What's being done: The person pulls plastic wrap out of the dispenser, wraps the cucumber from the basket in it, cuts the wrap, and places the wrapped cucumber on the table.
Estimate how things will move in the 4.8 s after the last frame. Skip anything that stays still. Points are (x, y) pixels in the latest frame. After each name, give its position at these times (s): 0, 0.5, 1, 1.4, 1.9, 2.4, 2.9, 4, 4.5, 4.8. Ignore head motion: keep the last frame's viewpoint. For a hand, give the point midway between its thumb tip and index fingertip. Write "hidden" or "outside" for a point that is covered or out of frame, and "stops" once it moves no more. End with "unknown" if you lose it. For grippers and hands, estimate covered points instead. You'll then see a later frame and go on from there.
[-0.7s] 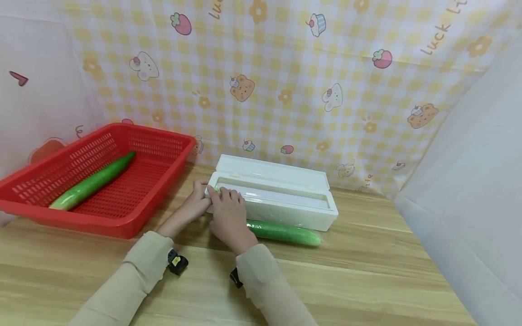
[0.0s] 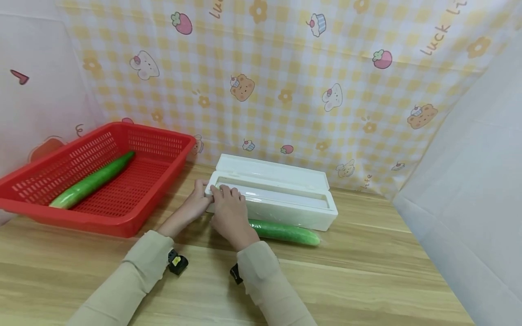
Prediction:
clear plastic wrap sheet: (272, 216) (272, 217) (273, 217) (271, 217) (270, 217) (270, 217) (273, 217) (256, 215) (260, 216) (261, 215)
right hand: (211, 200) (212, 201) (213, 200) (214, 200) (215, 199) (215, 202) (228, 201) (261, 208) (268, 208) (269, 207)

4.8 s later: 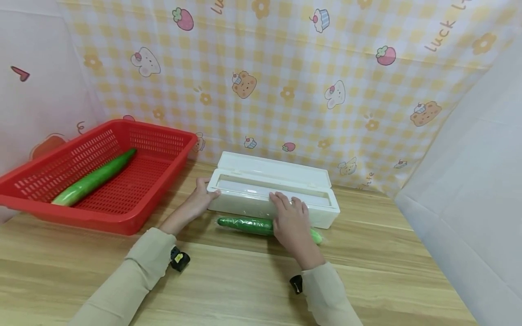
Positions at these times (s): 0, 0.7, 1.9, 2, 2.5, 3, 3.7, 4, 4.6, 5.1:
green cucumber: (268, 227) (268, 227) (268, 227) (268, 227) (268, 227) (268, 227) (272, 235) (272, 233) (270, 237) (266, 251)
clear plastic wrap sheet: (263, 214) (268, 222) (268, 222) (268, 222) (268, 222) (268, 222) (271, 230) (271, 229) (269, 229) (267, 240)
left hand: (210, 185) (210, 185) (210, 185) (210, 184) (210, 185) (210, 186) (244, 226) (245, 231) (246, 235) (241, 250)
right hand: (271, 206) (269, 198) (304, 205) (307, 205) (327, 209) (332, 211) (287, 240) (288, 239) (285, 244) (284, 255)

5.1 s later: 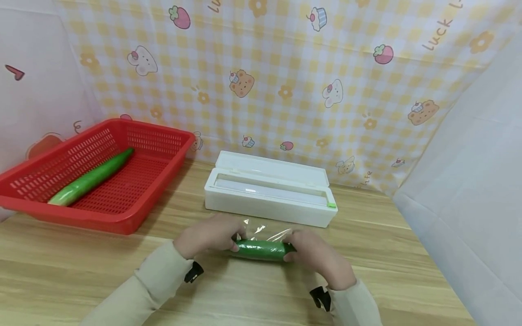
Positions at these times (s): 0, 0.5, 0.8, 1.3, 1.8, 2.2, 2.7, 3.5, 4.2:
green cucumber: (261, 250) (258, 255) (258, 253) (261, 250) (263, 247) (262, 249) (261, 246) (272, 232) (297, 217)
clear plastic wrap sheet: (263, 239) (259, 248) (260, 246) (262, 246) (264, 245) (262, 248) (261, 245) (272, 232) (297, 217)
left hand: (238, 249) (238, 249) (236, 246) (238, 240) (244, 248) (246, 244) (245, 238) (258, 235) (281, 226)
right hand: (282, 254) (281, 264) (279, 260) (281, 254) (282, 251) (281, 253) (283, 253) (284, 226) (317, 186)

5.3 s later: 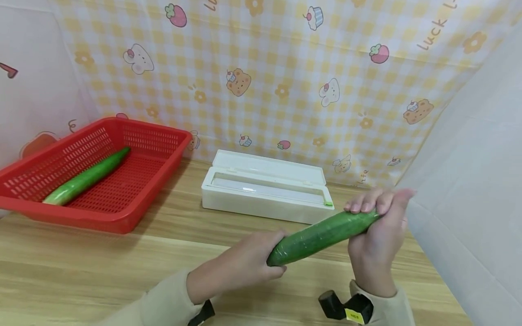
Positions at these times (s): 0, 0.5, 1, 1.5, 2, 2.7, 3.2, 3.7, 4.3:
green cucumber: (320, 235) (323, 236) (329, 230) (313, 199) (295, 191) (289, 188) (287, 185) (286, 185) (281, 188)
clear plastic wrap sheet: (320, 235) (323, 236) (329, 230) (313, 199) (295, 191) (289, 188) (287, 185) (286, 185) (281, 188)
left hand: (286, 261) (282, 258) (276, 252) (257, 213) (232, 183) (218, 179) (211, 177) (214, 173) (213, 179)
right hand: (397, 202) (419, 207) (434, 208) (381, 183) (355, 198) (352, 198) (353, 202) (353, 203) (342, 197)

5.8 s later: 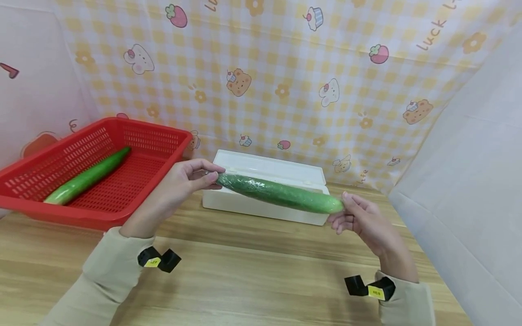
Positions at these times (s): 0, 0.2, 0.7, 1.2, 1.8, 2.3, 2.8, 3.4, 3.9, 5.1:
green cucumber: (281, 195) (279, 189) (276, 197) (273, 205) (272, 207) (275, 207) (275, 198) (278, 204) (271, 219) (268, 234)
clear plastic wrap sheet: (281, 195) (279, 189) (276, 197) (273, 205) (272, 207) (275, 207) (275, 198) (278, 204) (271, 219) (268, 234)
left hand: (217, 174) (227, 178) (230, 194) (228, 205) (228, 208) (229, 207) (219, 198) (213, 193) (218, 191) (225, 190)
right hand: (335, 203) (339, 200) (331, 202) (327, 204) (326, 204) (329, 200) (333, 195) (329, 203) (301, 220) (271, 241)

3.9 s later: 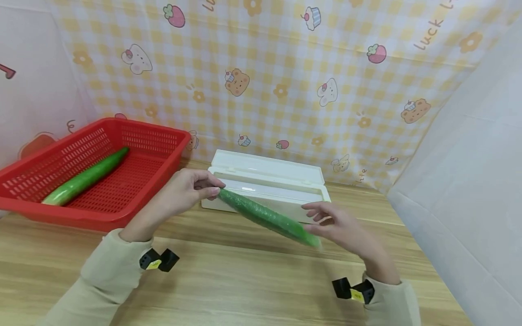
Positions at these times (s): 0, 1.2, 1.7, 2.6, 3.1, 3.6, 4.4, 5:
green cucumber: (269, 219) (267, 234) (268, 230) (290, 215) (330, 208) (359, 209) (378, 229) (371, 230)
clear plastic wrap sheet: (269, 219) (267, 234) (268, 230) (290, 215) (330, 208) (359, 209) (378, 229) (371, 230)
left hand: (217, 191) (223, 190) (223, 174) (216, 201) (216, 204) stops
right hand: (300, 220) (270, 241) (274, 239) (295, 224) (331, 211) (360, 211) (384, 233) (371, 230)

